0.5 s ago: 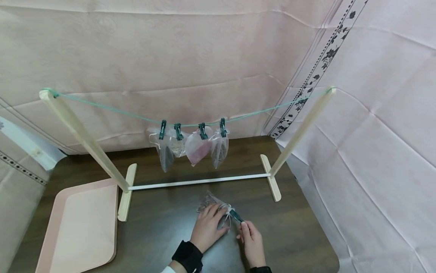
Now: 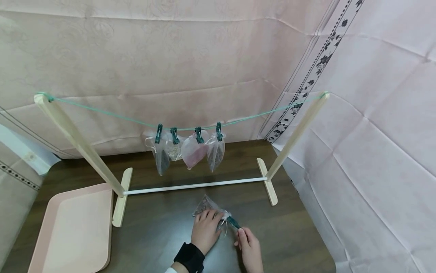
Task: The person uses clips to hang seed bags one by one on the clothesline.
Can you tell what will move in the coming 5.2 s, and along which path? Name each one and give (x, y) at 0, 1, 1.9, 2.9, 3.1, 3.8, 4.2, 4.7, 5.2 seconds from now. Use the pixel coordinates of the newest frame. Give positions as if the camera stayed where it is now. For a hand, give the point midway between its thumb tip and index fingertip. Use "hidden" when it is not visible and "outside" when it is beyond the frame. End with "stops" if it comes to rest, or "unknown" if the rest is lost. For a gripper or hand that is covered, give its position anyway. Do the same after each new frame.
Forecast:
translucent drawstring seed bag: (212, 212) (209, 216) (219, 203) (233, 154) (235, 149) (237, 142) (237, 140) (236, 141) (234, 146)
dark green plastic clip: (233, 222) (232, 224) (247, 202) (265, 160) (265, 151) (252, 127) (249, 126) (244, 128) (242, 133)
left hand: (221, 222) (217, 219) (221, 197) (233, 147) (234, 139) (236, 128) (237, 127) (236, 130) (235, 135)
right hand: (236, 231) (235, 232) (251, 211) (272, 168) (274, 159) (259, 131) (258, 129) (250, 130) (248, 137)

